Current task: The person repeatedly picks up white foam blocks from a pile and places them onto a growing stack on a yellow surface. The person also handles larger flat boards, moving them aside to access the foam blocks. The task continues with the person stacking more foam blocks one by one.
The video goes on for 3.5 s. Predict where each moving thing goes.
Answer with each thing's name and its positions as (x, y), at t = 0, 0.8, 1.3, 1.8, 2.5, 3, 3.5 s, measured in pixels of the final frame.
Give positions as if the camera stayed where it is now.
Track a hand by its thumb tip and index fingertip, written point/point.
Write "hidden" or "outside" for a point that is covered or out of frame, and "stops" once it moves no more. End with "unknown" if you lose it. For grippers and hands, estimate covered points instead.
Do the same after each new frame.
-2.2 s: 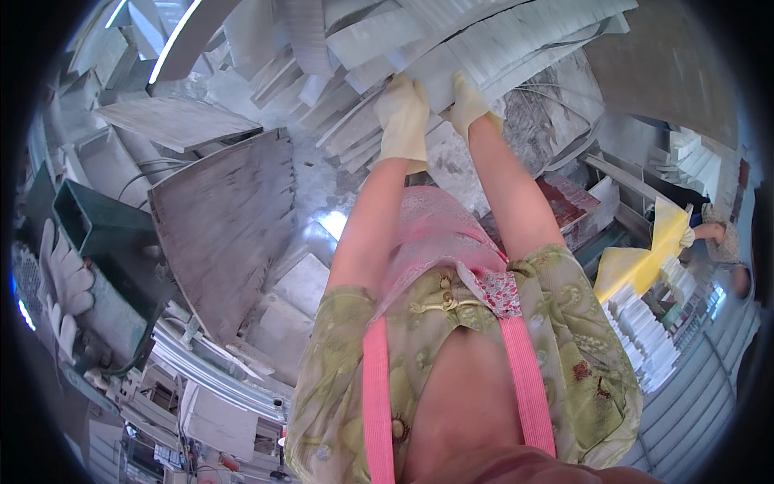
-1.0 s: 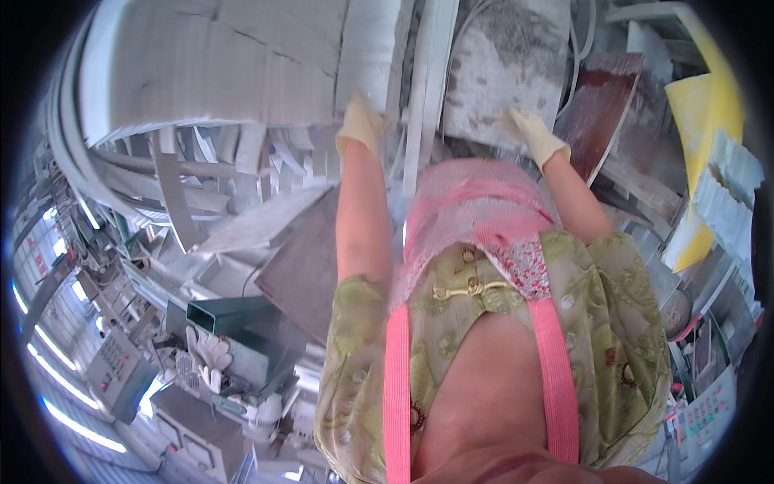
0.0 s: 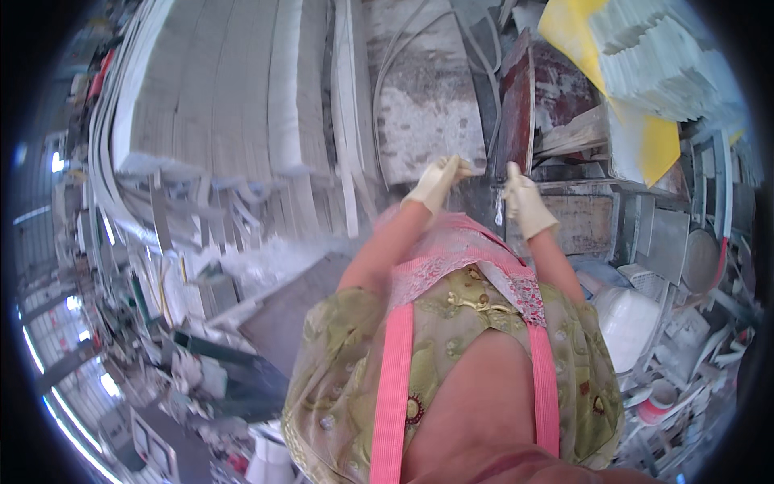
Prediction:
long thin white strips: (402, 48) (402, 48) (393, 141) (411, 120) (364, 95) (344, 15) outside
left hand: (455, 153)/(467, 166) (391, 205)/(395, 206) (388, 221)/(393, 222) (358, 169)/(352, 150) (445, 98)/(384, 48) (450, 21)/(464, 19) outside/(448, 1)
right hand: (511, 165)/(503, 190) (429, 158)/(432, 163) (386, 150)/(393, 149) (399, 161)/(393, 161) (435, 63)/(415, 64) (464, 72)/(463, 19) (472, 53)/(458, 40)

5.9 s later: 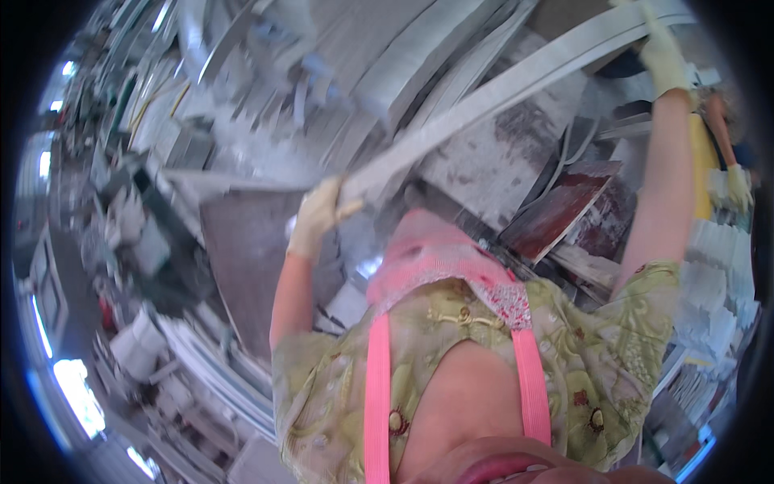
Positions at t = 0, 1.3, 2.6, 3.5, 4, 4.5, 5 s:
long thin white strips: (496, 97) (452, 7) (440, 9) stops
left hand: (363, 203)/(343, 177) (389, 88)/(368, 80) (387, 62)/(369, 63) (393, 58)/(373, 57) (393, 59)/(375, 56) stops
right hand: (644, 14)/(629, 6) outside (433, 43)/(432, 21) (441, 41)/(433, 24) (449, 38)/(437, 18) (451, 34)/(441, 17) (454, 13)/outside

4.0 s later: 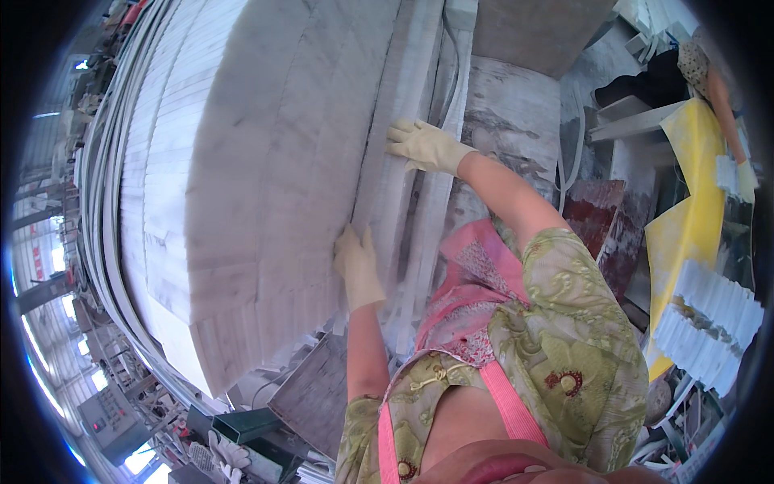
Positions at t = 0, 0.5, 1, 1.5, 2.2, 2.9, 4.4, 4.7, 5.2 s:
long thin white strips: (389, 121) (390, 117) (392, 130) (381, 221) (386, 216) (388, 215) (393, 146) (395, 135) (398, 131)
left hand: (366, 229)/(346, 224) (367, 232)/(346, 227) (372, 231)/(351, 226) (355, 288)/(344, 281) (355, 299)/(347, 303) (367, 298)/(362, 299) (392, 278)/(369, 257) (408, 213)/(384, 186) (404, 216)/(384, 191)
right hand: (411, 168)/(388, 149) (412, 164)/(392, 148) (405, 146)/(396, 124) (377, 178)/(370, 150) unknown

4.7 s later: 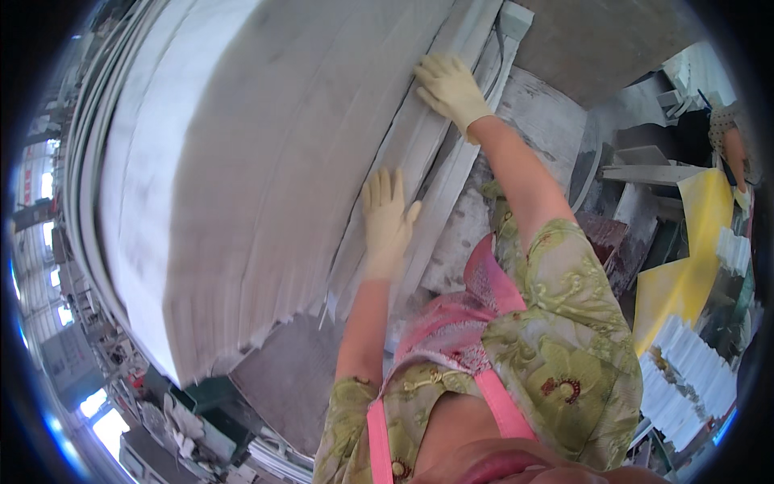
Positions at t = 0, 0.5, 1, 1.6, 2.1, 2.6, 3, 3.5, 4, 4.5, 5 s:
long thin white strips: (414, 121) (420, 102) (418, 108) (420, 101) (422, 104) (426, 104) (424, 102) (576, 312) stops
left hand: (413, 204)/(396, 170) (408, 206)/(393, 175) (409, 205)/(393, 177) (407, 208)/(396, 176) (408, 209)/(395, 178) (407, 209)/(394, 178) (405, 203)/(395, 175) (405, 186)/(392, 159) (519, 354)/(515, 349) (567, 428)/(555, 426) (602, 439)/(601, 436)
right hand: (424, 91)/(421, 70) (424, 90)/(423, 67) (425, 82)/(424, 71) (426, 79)/(425, 67) (436, 79)/(446, 58) (435, 79)/(440, 54) (434, 78)/(440, 54) (530, 217)/(528, 209) (500, 390)/(499, 387) (527, 434)/(515, 432) (582, 438)/(582, 440)

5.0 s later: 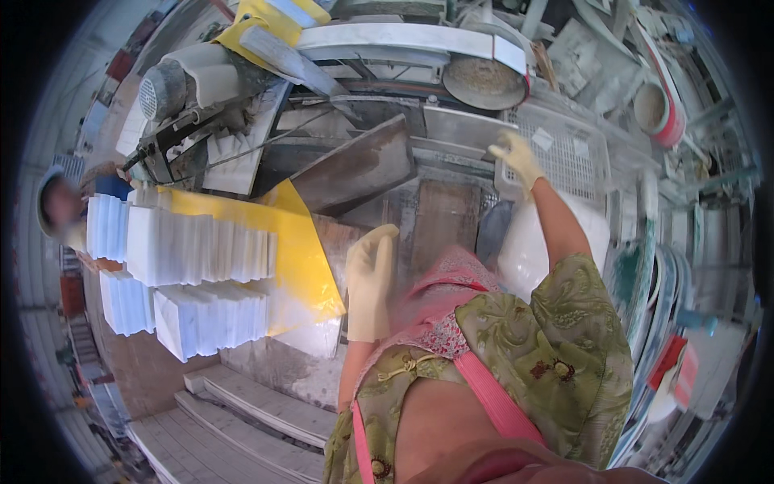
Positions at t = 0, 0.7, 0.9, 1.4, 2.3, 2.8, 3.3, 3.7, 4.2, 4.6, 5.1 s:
white square block: (474, 45) (474, 45) (478, 47) (484, 50) (285, 290) (311, 288) (313, 296) (313, 296) (313, 296) (313, 296) hidden
white square block: hidden hidden hidden (453, 41) (453, 41) (453, 41) (462, 41) (446, 37) (432, 39) (418, 39) (285, 269)
left hand: (387, 240)/(392, 232) (401, 111)/(401, 113) (397, 101)/(400, 103) (380, 129)/(377, 129) (314, 278)/(302, 297) (314, 289)/(302, 306) (311, 294)/(301, 310) (310, 302)/(305, 316) (309, 301)/(304, 317) (305, 290)/(307, 304) (295, 284)/(294, 290)
right hand: (490, 149)/(502, 134) (511, 74)/(499, 34) (498, 74)/(474, 35) (497, 68)/(471, 29) (333, 308)/(270, 289) (483, 56)/(464, 31) (476, 63)/(460, 35) (457, 50)/(439, 34) (441, 57)/(420, 34) (405, 43)/(411, 40) (294, 278)/(301, 273)

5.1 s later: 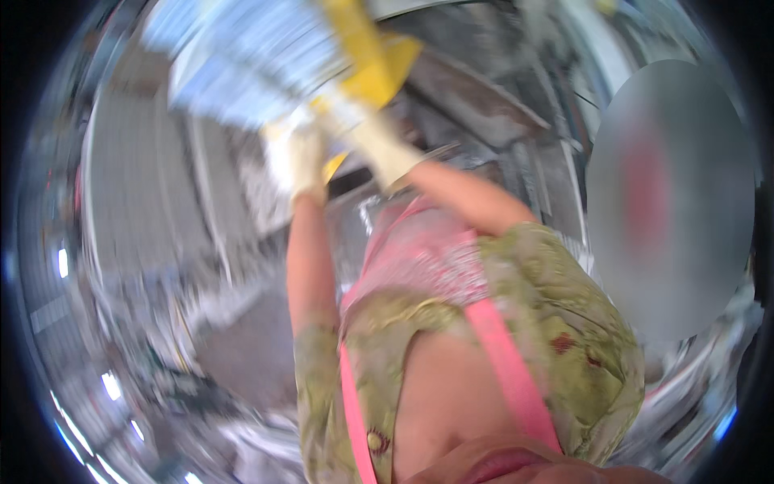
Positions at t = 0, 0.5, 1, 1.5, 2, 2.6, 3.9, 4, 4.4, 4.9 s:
white square block: (324, 109) (332, 129) (328, 130) (328, 130) (328, 130) hidden hidden hidden hidden hidden
white square block: hidden (637, 108) (625, 101) (613, 73) (527, 50) (317, 117) (331, 131) stops
white square block: hidden hidden hidden hidden (603, 47) (603, 47) (601, 85) (605, 84) (613, 96) (612, 95)
left hand: (321, 120)/(316, 121) (324, 110)/(310, 106) (310, 118)/(291, 112) (317, 118)/(297, 116) (333, 107)/(320, 128) (338, 109)/(285, 105) (310, 126)/(272, 118) (309, 126)/(272, 117) (313, 119)/(281, 115) (308, 122)/(274, 118)
right hand: (322, 122)/(333, 121) (473, 80)/(464, 62) (615, 115)/(620, 90) (607, 86)/(604, 65) (542, 48)/(539, 37) (362, 128)/(350, 107) (589, 80)/(597, 60) (597, 88)/(604, 66) (623, 140)/(626, 110) (620, 109)/(618, 84)

